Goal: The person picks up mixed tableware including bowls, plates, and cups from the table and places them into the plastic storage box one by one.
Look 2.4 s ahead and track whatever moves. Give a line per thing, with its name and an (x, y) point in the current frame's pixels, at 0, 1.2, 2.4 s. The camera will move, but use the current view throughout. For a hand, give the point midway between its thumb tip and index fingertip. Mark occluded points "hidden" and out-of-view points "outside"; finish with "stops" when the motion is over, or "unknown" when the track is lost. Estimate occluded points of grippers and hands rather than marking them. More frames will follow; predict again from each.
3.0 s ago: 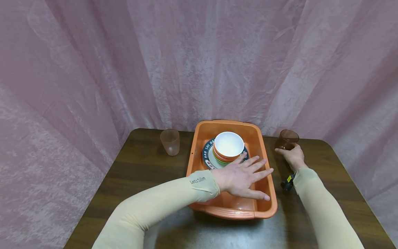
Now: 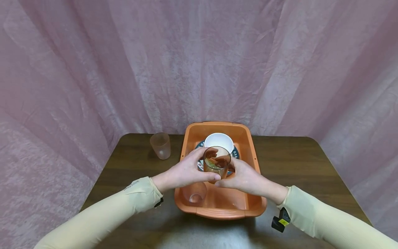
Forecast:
brown transparent glass mug: (216, 163) (217, 168) (238, 185)
left hand: (217, 163) (218, 167) (235, 186)
right hand: (212, 171) (240, 179) (254, 188)

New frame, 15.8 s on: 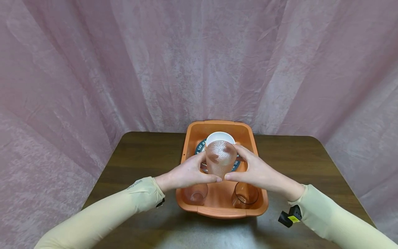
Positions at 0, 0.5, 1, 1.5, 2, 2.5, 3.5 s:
pale pink textured cup: (221, 160) (221, 160) (221, 161) (222, 163) (226, 164) (228, 165) hidden
left hand: (219, 166) (220, 167) (220, 169) (219, 170) (203, 170) (197, 185) unknown
right hand: (224, 158) (218, 161) (218, 163) (218, 164) (222, 164) (224, 165) unknown

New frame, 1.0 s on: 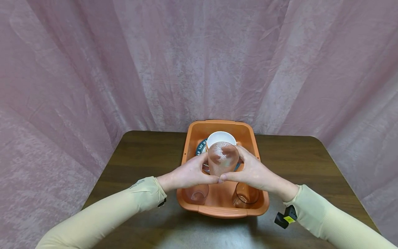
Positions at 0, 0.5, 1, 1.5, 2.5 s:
left hand: (221, 168) (220, 170) (204, 169) (198, 184) unknown

